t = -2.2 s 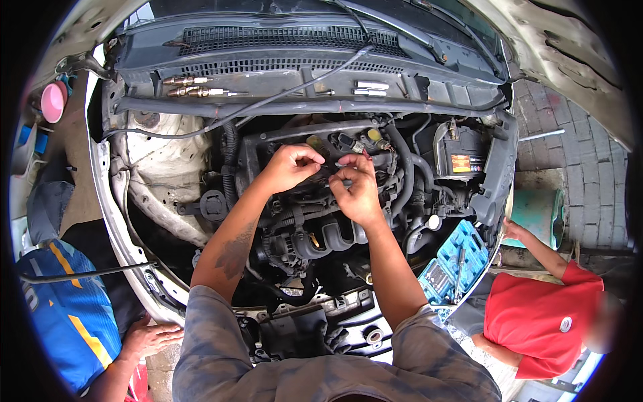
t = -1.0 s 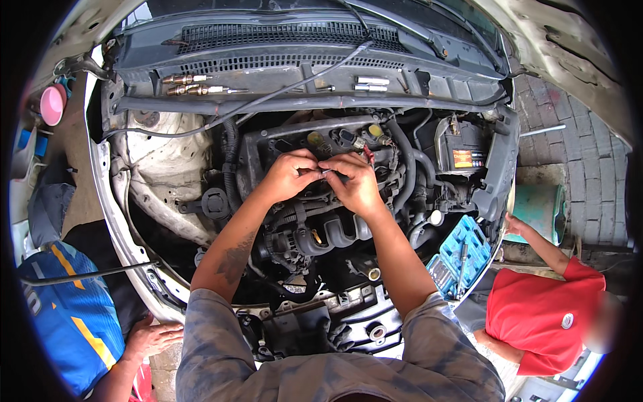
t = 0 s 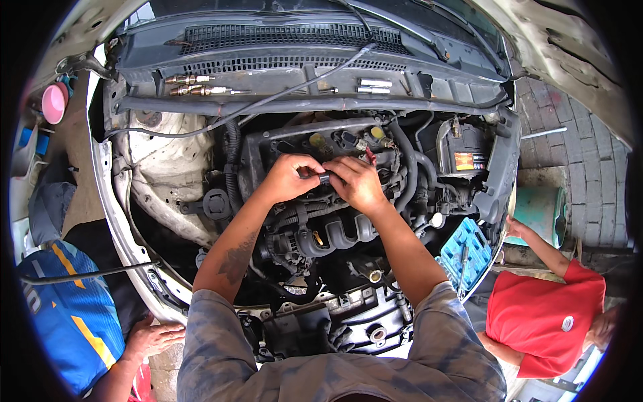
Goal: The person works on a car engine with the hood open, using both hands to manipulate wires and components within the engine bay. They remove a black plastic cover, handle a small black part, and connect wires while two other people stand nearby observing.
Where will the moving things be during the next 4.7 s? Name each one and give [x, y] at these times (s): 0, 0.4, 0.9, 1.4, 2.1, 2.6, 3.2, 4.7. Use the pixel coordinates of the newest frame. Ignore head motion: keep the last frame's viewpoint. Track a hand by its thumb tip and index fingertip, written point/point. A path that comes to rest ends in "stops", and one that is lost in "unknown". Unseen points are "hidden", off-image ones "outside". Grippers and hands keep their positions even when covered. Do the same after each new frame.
left hand: [317, 178]/[320, 171] [315, 176]/[316, 171] [316, 177]/[315, 173] [323, 175]/[317, 171] [321, 176]/[322, 170] [320, 177]/[321, 169] [272, 174]/[272, 158] [289, 169]/[279, 153]
right hand: [332, 177]/[326, 164] [334, 182]/[324, 173] [329, 175]/[331, 170] [334, 158]/[337, 163] [330, 162]/[335, 164] [333, 178]/[339, 159] [335, 176]/[347, 163] [338, 171]/[346, 169]

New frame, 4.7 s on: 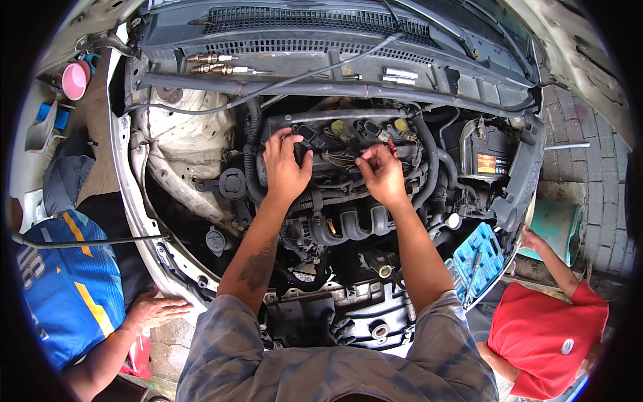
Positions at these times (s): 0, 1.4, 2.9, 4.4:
small black wire connector: [301, 153] [334, 153] [330, 155] [332, 159]
left hand: [309, 154]/[301, 137] [344, 157]/[342, 153] [341, 160]/[343, 153] [345, 165]/[347, 155]
right hand: [359, 161]/[367, 159] [356, 162]/[354, 155] stops

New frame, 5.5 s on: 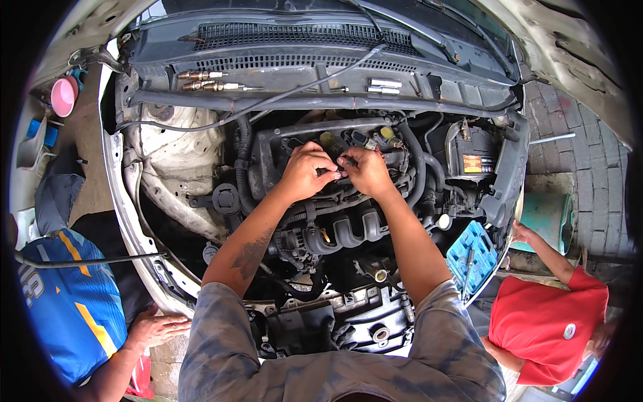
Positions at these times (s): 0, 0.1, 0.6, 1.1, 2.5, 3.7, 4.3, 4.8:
small black wire connector: [323, 171] [324, 170] [321, 168] [323, 168] [329, 164] [324, 167] [335, 164] [317, 158]
bundle of thin harness wires: [341, 171] [341, 170] [341, 167] [341, 166] [344, 160] [338, 160] [340, 163] [335, 155]
left hand: [336, 178]/[333, 170] [336, 177]/[333, 170] [337, 169]/[334, 165] [336, 171]/[333, 166] [334, 161]/[335, 157] [331, 158]/[331, 152] [331, 163]/[336, 159] [329, 153]/[324, 155]

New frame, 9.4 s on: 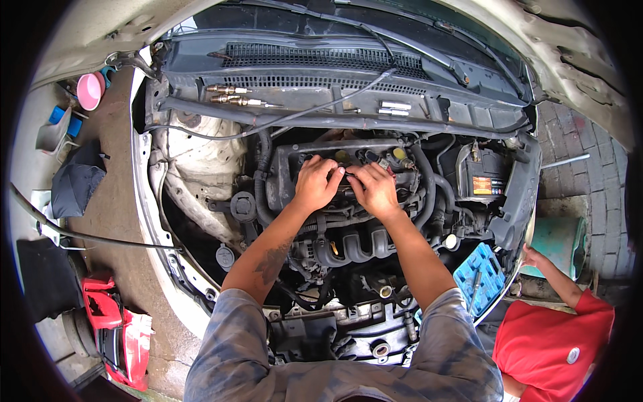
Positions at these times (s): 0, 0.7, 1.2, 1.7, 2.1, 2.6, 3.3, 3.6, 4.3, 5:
left hand: [341, 170]/[334, 169] [344, 174]/[344, 169] [341, 173]/[340, 170] [346, 179]/[342, 171] [342, 171]/[339, 168] [345, 177]/[344, 170] [343, 174]/[343, 170] [344, 175]/[341, 173] [338, 181]/[342, 161] [320, 178]/[326, 173]
right hand: [352, 178]/[351, 168] [352, 174]/[355, 171] [349, 173]/[350, 172] [351, 173]/[349, 178] [351, 175]/[349, 177] [352, 176]/[350, 178] [351, 176]/[349, 178] [353, 177]/[350, 174] [357, 177]/[363, 161] [372, 335]/[373, 327]

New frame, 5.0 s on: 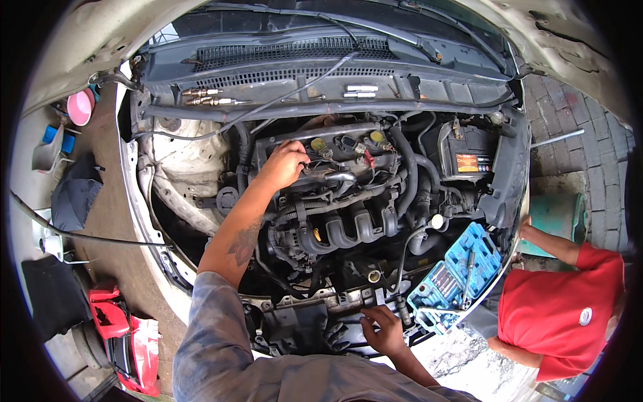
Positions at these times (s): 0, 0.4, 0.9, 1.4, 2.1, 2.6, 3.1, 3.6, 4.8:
roll of black electrical tape: [375, 335] [375, 335] [375, 335] [375, 335] [375, 335] [375, 335] [375, 335] [375, 335] [357, 380]
left hand: [300, 167]/[305, 162] [300, 165]/[304, 160] [299, 163]/[304, 153] [301, 163]/[306, 160] [308, 327]/[308, 314] [292, 320]/[285, 306] [276, 316]/[274, 312] [307, 355]/[315, 342] [340, 398]/[345, 392]
right hand: [362, 320]/[362, 312] [359, 321]/[359, 314] [362, 321]/[362, 314] [364, 323]/[365, 316] [348, 356]/[352, 340] [356, 390]/[366, 378] [350, 396]/[355, 388] [370, 379]/[379, 365] [352, 400]/[355, 391]

